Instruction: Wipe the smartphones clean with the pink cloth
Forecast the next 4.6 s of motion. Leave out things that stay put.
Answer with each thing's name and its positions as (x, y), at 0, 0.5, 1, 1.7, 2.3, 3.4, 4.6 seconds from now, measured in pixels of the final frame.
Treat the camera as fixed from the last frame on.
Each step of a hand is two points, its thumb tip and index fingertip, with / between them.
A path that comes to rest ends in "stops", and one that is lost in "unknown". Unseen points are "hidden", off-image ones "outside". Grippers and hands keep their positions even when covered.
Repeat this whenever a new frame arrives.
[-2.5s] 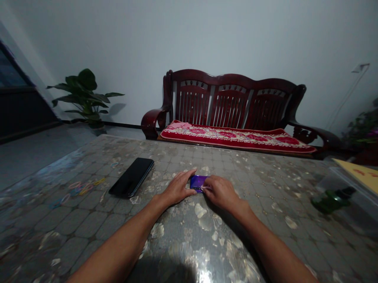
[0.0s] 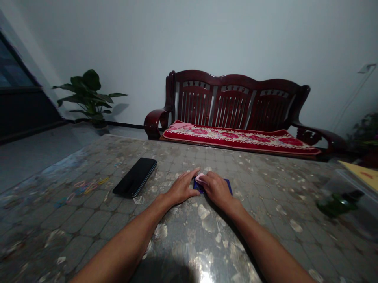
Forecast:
small pink cloth: (200, 178) (222, 178) (219, 181) (226, 182) (210, 191) (203, 179) (226, 186)
right hand: (203, 181)/(200, 182) (222, 178)/(222, 178) (221, 181)/(220, 181) (228, 184)/(227, 182) (215, 194)/(210, 190) (207, 182)/(203, 182) (225, 187)/(225, 187)

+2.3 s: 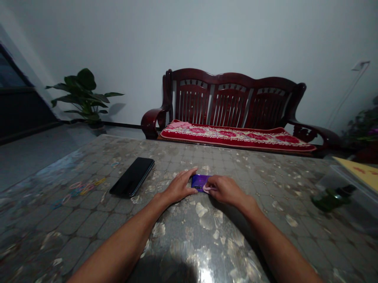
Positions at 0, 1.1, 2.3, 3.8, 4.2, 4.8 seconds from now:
purple-backed smartphone: (209, 184) (209, 183) (210, 184) (217, 183) stops
small pink cloth: (207, 189) (200, 177) (223, 184) (222, 174) (223, 182) (224, 180)
left hand: (197, 192)/(198, 169) (196, 193)/(198, 168) (196, 192)/(197, 169) (209, 205)/(213, 195) (209, 202)/(213, 195) (227, 207)/(218, 188)
right hand: (213, 191)/(208, 188) (205, 180)/(201, 181) (222, 184)/(222, 185) (224, 176)/(221, 175) (223, 184)/(223, 184) (221, 178)/(225, 183)

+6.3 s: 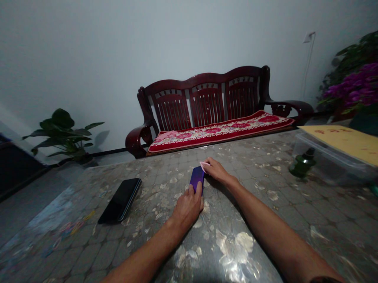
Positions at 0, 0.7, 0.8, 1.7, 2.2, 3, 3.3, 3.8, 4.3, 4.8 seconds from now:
purple-backed smartphone: (197, 182) (191, 179) (188, 178) (187, 184) stops
small pink cloth: (204, 165) (198, 161) (196, 160) (188, 164) (188, 165) (195, 165) (193, 170) (192, 176) (188, 175) (187, 177)
left hand: (198, 198)/(200, 183) (184, 194)/(187, 184) (181, 193)/(185, 184) (183, 200)/(182, 186) (185, 201)/(184, 191) (181, 206)/(187, 196) (182, 210)/(192, 200) (182, 210)/(193, 201) (183, 211)/(193, 201) (186, 210)/(193, 201)
right hand: (202, 164)/(204, 167) (196, 160)/(199, 164) (194, 159)/(197, 162) (186, 162)/(189, 165) (186, 165)/(188, 167) (195, 165)/(196, 167) (194, 171)/(193, 172) (194, 176)/(192, 177) (189, 175)/(188, 176) (188, 178)/(187, 178)

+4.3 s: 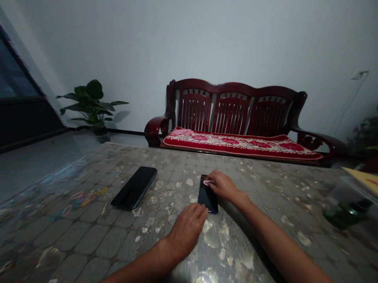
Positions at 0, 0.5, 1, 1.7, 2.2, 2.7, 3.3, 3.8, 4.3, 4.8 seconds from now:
small pink cloth: (207, 182) (205, 183) (208, 188) (205, 183) (217, 186) (216, 188) (219, 190) (225, 191) (226, 192) (227, 193)
left hand: (198, 220)/(208, 212) (200, 220)/(209, 212) (199, 220)/(208, 212) (216, 238)/(224, 230) (193, 208)/(199, 183) (193, 202)/(197, 183) (206, 209)/(206, 183) (208, 209)/(205, 183) (202, 205)/(203, 184) (201, 204)/(203, 183)
right hand: (208, 182)/(206, 183) (207, 184)/(204, 184) (208, 188)/(205, 189) (208, 183)/(204, 183) (219, 186)/(217, 187) (217, 189)/(217, 190) (221, 189)/(222, 190) (226, 189)/(227, 189) (228, 191)/(229, 192) (227, 194)/(228, 195)

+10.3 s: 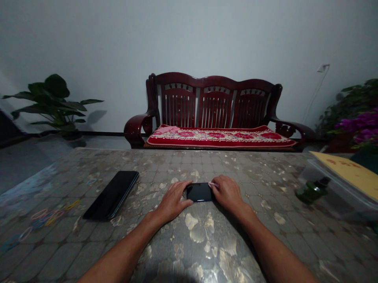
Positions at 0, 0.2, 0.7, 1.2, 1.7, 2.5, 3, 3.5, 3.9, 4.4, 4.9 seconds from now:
small pink cloth: (212, 185) (207, 187) (203, 186) (217, 181) (221, 186) (211, 195) (202, 196) (201, 196) (206, 185) (209, 183) (219, 178)
right hand: (213, 184)/(213, 186) (208, 187)/(209, 189) (203, 186)/(205, 188) (217, 181)/(217, 182) (221, 187)/(222, 188) (213, 196)/(211, 195) (205, 198)/(205, 198) (202, 196)/(202, 198) (207, 186)/(208, 187) (210, 183)/(211, 185) (218, 177)/(220, 180)

